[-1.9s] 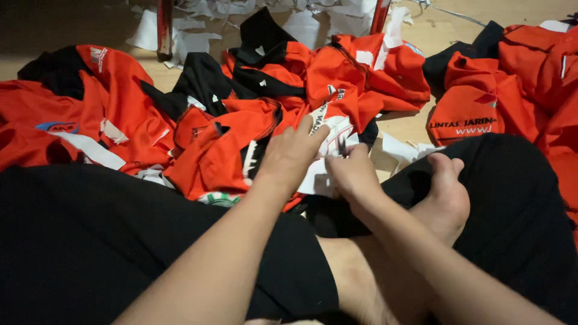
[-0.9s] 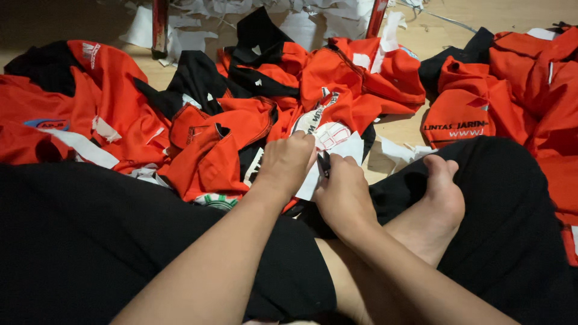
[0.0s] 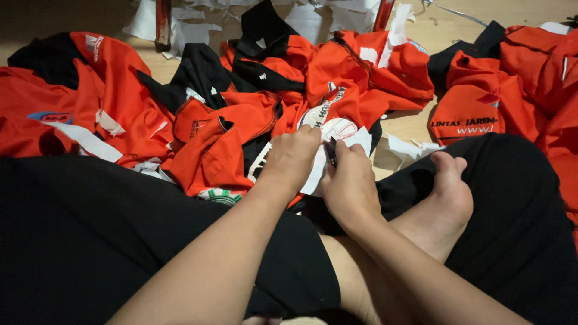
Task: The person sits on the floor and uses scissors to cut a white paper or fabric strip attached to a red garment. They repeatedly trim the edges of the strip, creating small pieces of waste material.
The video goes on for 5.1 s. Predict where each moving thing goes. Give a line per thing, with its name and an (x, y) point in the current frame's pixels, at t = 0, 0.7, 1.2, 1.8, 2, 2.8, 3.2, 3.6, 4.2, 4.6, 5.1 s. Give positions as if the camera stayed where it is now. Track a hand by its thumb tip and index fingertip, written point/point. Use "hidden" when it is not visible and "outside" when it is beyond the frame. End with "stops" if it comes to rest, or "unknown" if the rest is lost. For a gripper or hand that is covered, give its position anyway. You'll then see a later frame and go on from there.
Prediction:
small black thread scissors: (331, 152) (334, 154) (333, 155) (330, 156) (331, 155) (334, 157) (356, 141) (345, 150) (370, 137) (338, 155) (334, 156)
left hand: (312, 142)/(311, 144) (313, 147)/(320, 148) (314, 148)/(322, 148) (323, 148)/(323, 148) (326, 149)/(324, 149) (319, 147)/(317, 150) (329, 139)/(320, 144) (304, 130)/(302, 138) (325, 151)/(321, 146) (325, 146)/(317, 148) (327, 144)/(321, 148)
right hand: (332, 166)/(339, 146) (334, 169)/(338, 154) (334, 171)/(335, 161) (332, 181)/(337, 158) (333, 173)/(335, 161) (336, 175)/(341, 166) (330, 142)/(333, 150) (330, 152)/(328, 156) (349, 139)/(366, 139) (334, 166)/(343, 155) (332, 162)/(336, 161)

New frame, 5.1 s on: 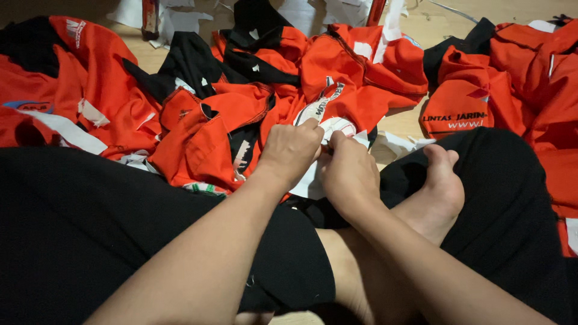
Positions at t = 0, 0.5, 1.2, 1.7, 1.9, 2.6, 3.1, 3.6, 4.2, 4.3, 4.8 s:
small black thread scissors: (327, 149) (327, 151) (340, 146) (348, 143) (359, 125) (328, 146) (327, 147) (325, 143) (322, 141) stops
left hand: (320, 138)/(314, 141) (316, 143)/(316, 140) (317, 134)/(313, 143) (305, 128)/(303, 136) (309, 132)/(307, 133) (310, 135)/(309, 131) (309, 135)/(311, 140) (310, 135)/(314, 140) (312, 132)/(314, 136) stops
right hand: (325, 155)/(330, 154) (328, 158)/(329, 155) (327, 144)/(344, 150) (320, 145)/(331, 148) (350, 125)/(359, 122) (326, 152)/(333, 140) (324, 156)/(327, 149) (325, 152)/(326, 148) (324, 149)/(323, 143) stops

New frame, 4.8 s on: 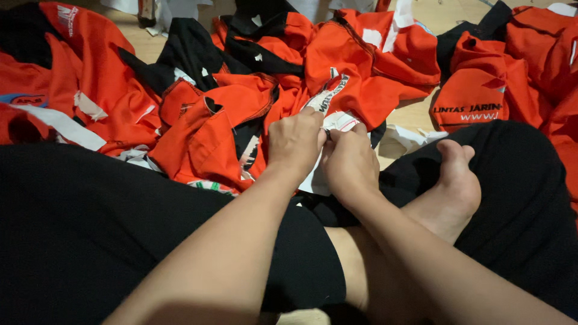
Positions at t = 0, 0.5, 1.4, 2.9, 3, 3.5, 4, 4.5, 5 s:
small black thread scissors: (329, 135) (332, 138) (329, 136) (336, 107) (329, 100) (317, 114) (319, 121) (318, 125) (320, 126)
left hand: (319, 128)/(318, 130) (323, 132)/(318, 132) (321, 134)/(322, 130) (307, 122)/(309, 123) (306, 121)/(309, 122) (307, 122)/(307, 129) (309, 122)/(306, 129) stops
right hand: (329, 144)/(328, 138) (332, 146)/(334, 137) (331, 146)/(333, 136) (325, 107)/(327, 95) (316, 101)/(309, 81) (327, 123)/(309, 111) (325, 128)/(314, 116) (316, 132)/(311, 123) (319, 134)/(310, 121)

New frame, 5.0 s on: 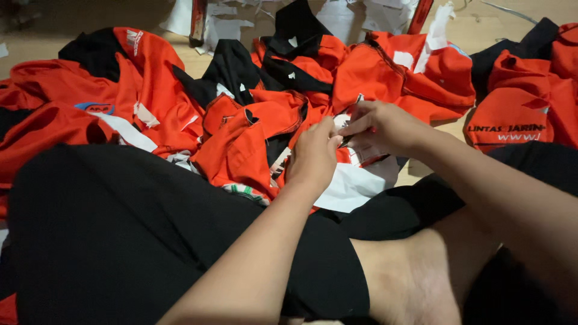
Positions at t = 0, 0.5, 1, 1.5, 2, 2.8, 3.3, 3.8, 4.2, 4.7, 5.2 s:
small black thread scissors: (349, 138) (345, 130) (341, 139) (338, 132) (338, 141) (338, 144) (337, 149) (338, 146) (337, 146) (377, 111) hidden
left hand: (338, 138)/(333, 141) (341, 137)/(334, 138) (329, 137)/(326, 141) (327, 136)/(325, 140) (332, 136)/(329, 139) (339, 137)/(333, 139) (335, 133)/(332, 135) (329, 128)/(326, 128) (329, 128)/(325, 129) (286, 120)/(292, 94) (295, 163)/(309, 125)
right hand: (347, 146)/(339, 133) (346, 141)/(338, 128) (343, 146)/(336, 132) (344, 138)/(336, 128) (340, 149)/(330, 137) (339, 148)/(327, 140) (346, 156)/(335, 143) (343, 153)/(334, 139) (336, 154)/(328, 143) (349, 114)/(353, 101) (349, 142)/(360, 116)

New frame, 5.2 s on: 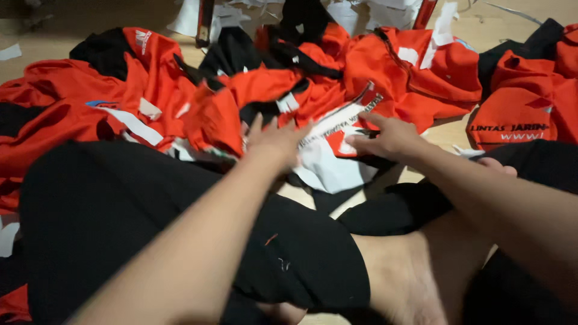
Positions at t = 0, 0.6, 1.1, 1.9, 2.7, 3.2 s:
small black thread scissors: hidden hidden (355, 131) (342, 133) stops
left hand: (297, 162)/(310, 124) (324, 166)/(277, 154) (324, 128)/(311, 133) (332, 122)/(305, 140) (332, 129)/(321, 138) (336, 131)/(324, 139)
right hand: (350, 141)/(361, 116) (336, 162)/(356, 157) (351, 143)/(349, 125) (341, 144)/(336, 123) (340, 132)/(330, 118) (335, 129)/(319, 118)

